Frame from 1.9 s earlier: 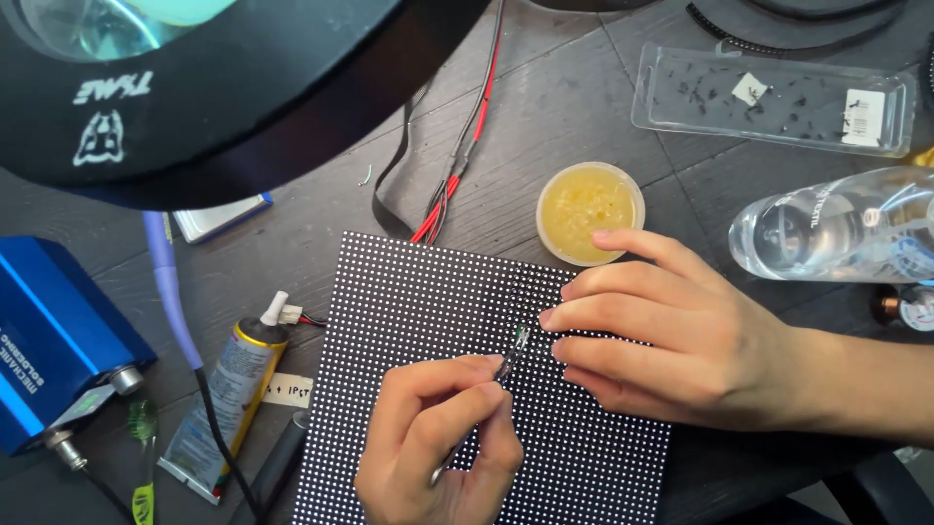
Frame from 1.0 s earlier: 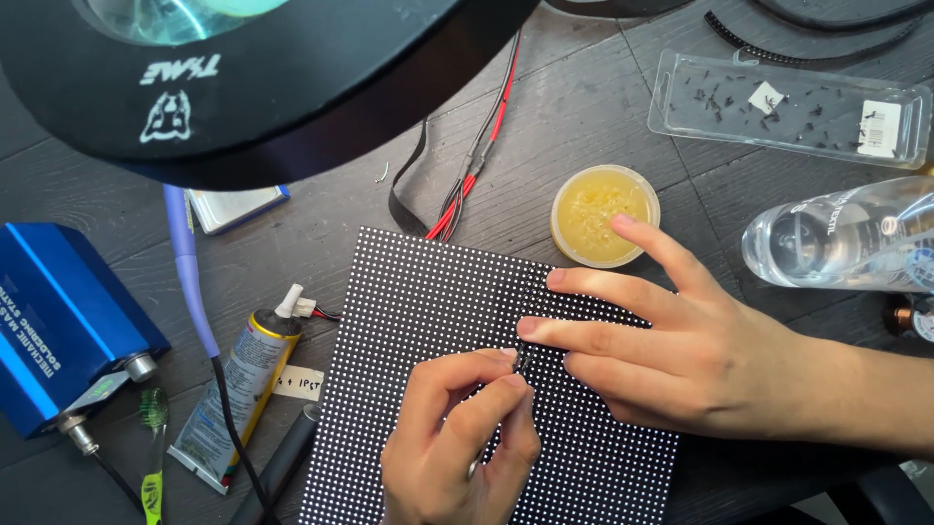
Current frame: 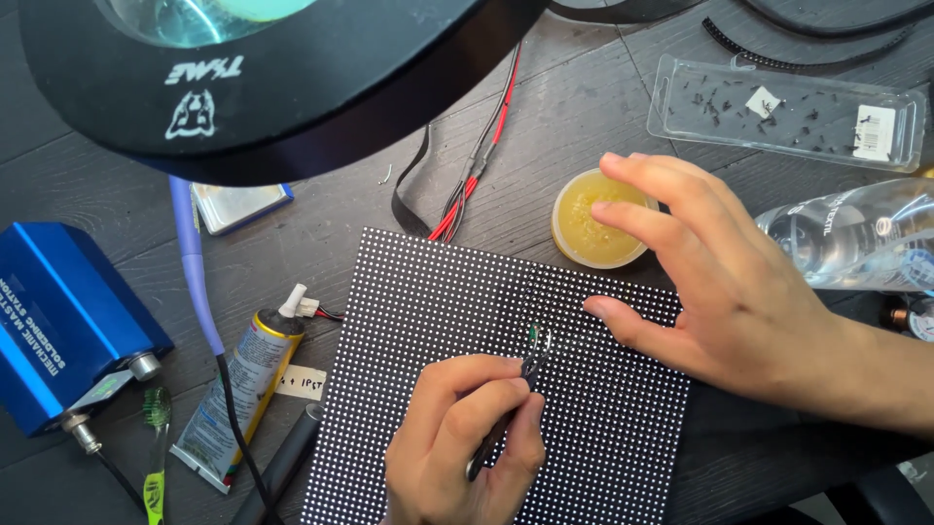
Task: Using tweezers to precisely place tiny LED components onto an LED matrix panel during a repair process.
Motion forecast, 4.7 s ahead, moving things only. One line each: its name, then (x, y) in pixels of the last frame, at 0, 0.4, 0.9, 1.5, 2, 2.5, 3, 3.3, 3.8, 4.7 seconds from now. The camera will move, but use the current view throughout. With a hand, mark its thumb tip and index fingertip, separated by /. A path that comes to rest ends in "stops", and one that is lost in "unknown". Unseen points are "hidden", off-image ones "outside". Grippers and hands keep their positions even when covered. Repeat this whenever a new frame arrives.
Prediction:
right hand: (591, 302)/(600, 211) (589, 318)/(591, 238) (598, 417)/(576, 368) (603, 362)/(596, 296) (597, 293)/(601, 195) (607, 280)/(600, 189) (597, 386)/(574, 331) (601, 413)/(556, 361) (610, 320)/(612, 263) (603, 398)/(563, 353)

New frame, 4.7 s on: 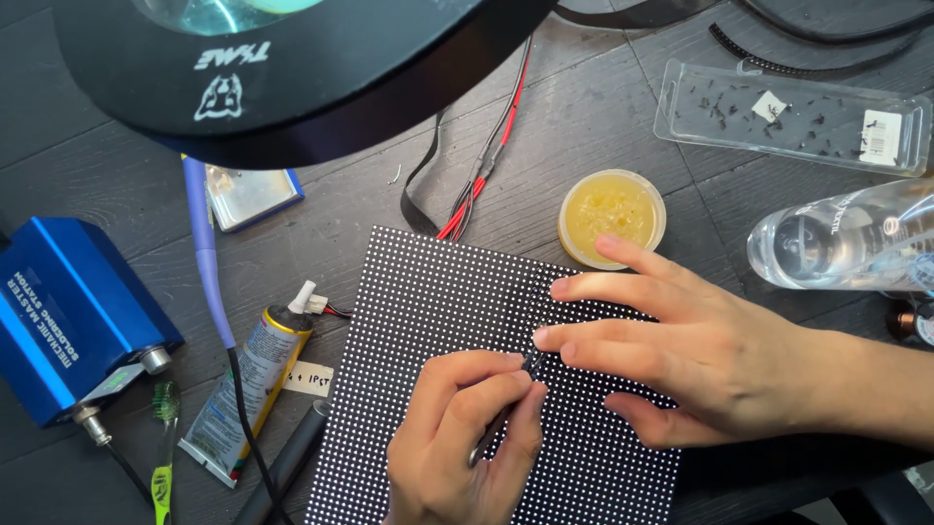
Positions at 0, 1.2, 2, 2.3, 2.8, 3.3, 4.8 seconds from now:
black metal tweezers: (506, 403) (508, 423) (508, 405) (508, 406) (507, 407) (504, 417) (533, 438)
round tub of yellow flux: (611, 220) (611, 220) (611, 220) (611, 220) (611, 220) (611, 220) (604, 345)
left hand: (539, 387)/(525, 377) (542, 402)/(527, 407) (538, 390)/(525, 384) (541, 390)/(526, 384) (541, 392)/(525, 386) (540, 399)/(521, 395) (538, 439)/(556, 434)
right hand: (607, 396)/(568, 350) (616, 342)/(615, 257) (606, 310)/(608, 221) (603, 313)/(605, 224) (610, 292)/(606, 204) (612, 283)/(619, 177) (601, 401)/(648, 321)

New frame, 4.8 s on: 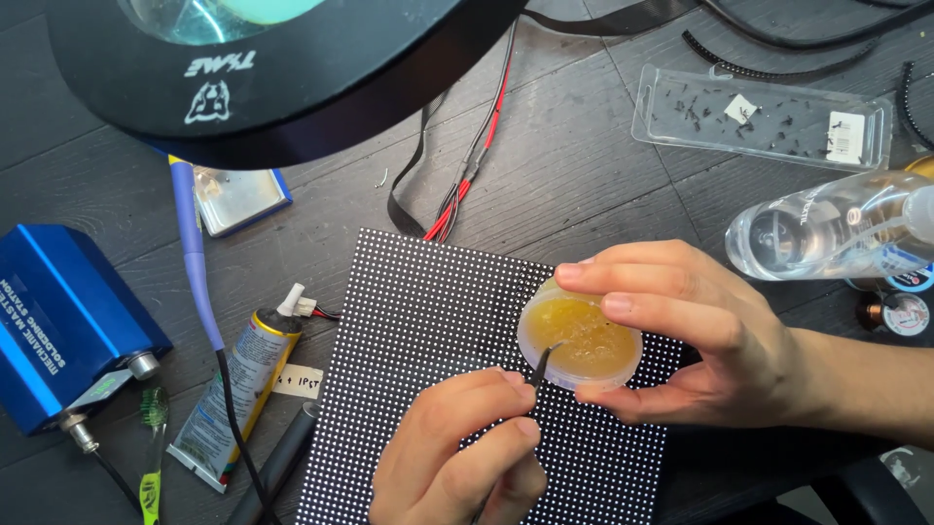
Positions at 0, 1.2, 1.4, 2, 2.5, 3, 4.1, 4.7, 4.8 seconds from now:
black metal tweezers: (512, 426) (491, 408) (491, 408) (493, 405) (480, 409) (466, 427) (485, 398) stops
round tub of yellow flux: (579, 335) (613, 193) stops
left hand: (517, 426)/(534, 422) (488, 399)/(503, 405) (485, 399)/(504, 402) (491, 389)/(506, 393) (484, 391)/(495, 402) (475, 406)/(481, 411) (501, 384)/(500, 381) stops
right hand: (580, 392)/(620, 311) (612, 242)/(612, 163) (610, 248)/(606, 161) (593, 426)/(561, 375) (595, 430)/(576, 378) (594, 444)/(569, 385) (579, 408)/(568, 369) (590, 396)/(580, 366) (591, 391)/(584, 361)

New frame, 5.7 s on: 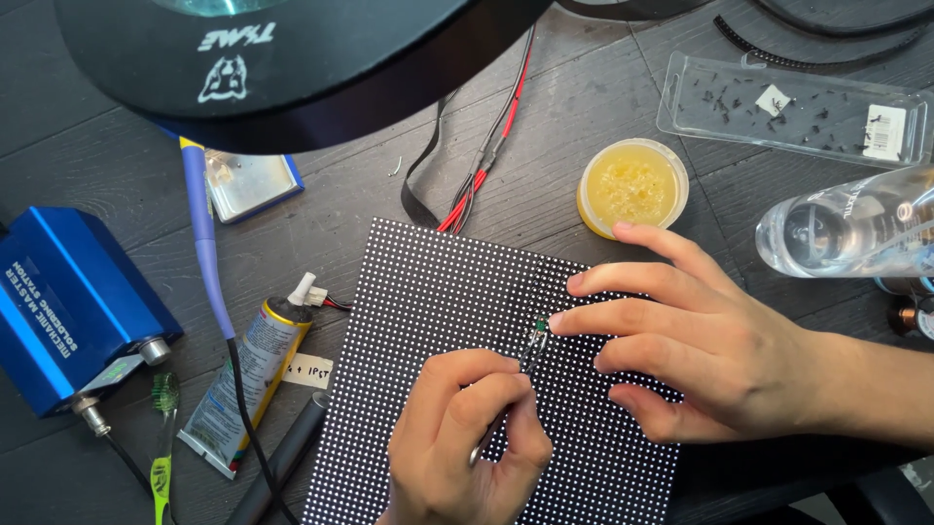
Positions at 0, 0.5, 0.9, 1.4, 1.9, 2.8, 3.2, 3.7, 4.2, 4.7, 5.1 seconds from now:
black metal tweezers: (505, 397) (503, 406) (511, 398) (512, 399) (518, 416) (516, 416) (514, 418) (507, 420) (507, 414) stops
left hand: (525, 388)/(523, 381) (516, 388)/(521, 390) (529, 388)/(527, 383) (532, 386)/(527, 381) (533, 395)/(534, 405) (534, 399)/(532, 402) (532, 402)/(530, 407) (522, 399)/(519, 407) (519, 390)/(518, 399) stops
right hand: (608, 388)/(613, 368) (613, 405)/(612, 379) (618, 383)/(609, 354) (619, 407)/(609, 379) (611, 421)/(605, 385) (631, 411)/(640, 381) (613, 424)/(608, 389) (633, 412)/(632, 377) (630, 401)/(635, 370) stops

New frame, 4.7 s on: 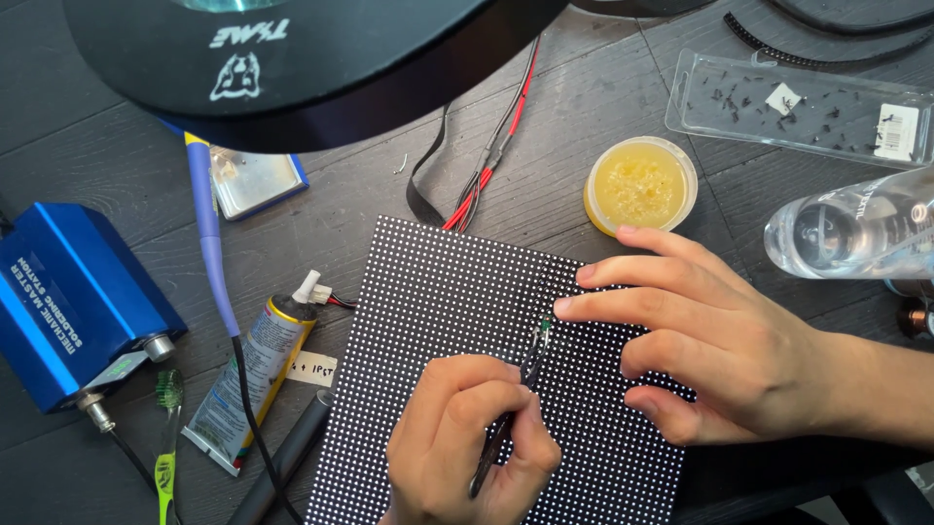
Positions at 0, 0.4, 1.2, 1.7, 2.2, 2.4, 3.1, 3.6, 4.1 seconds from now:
black metal tweezers: (508, 413) (508, 412) (511, 411) (515, 422) (519, 421) (519, 418) (535, 424) (548, 434) (493, 398)
left hand: (522, 390)/(523, 393) (520, 387)/(522, 395) (528, 391)/(524, 396) (530, 402)/(531, 411) (534, 404)/(534, 409) (537, 402)/(538, 405) (551, 420)/(555, 419) (556, 437)/(562, 442) (521, 382)/(508, 390)
right hand: (636, 400)/(640, 372) (631, 399)/(643, 376) (622, 425)/(625, 385) (620, 437)/(615, 389) (643, 421)/(638, 380) (642, 420)/(637, 379) (618, 371)/(574, 330) (619, 351)/(590, 339) (633, 344)/(634, 330)

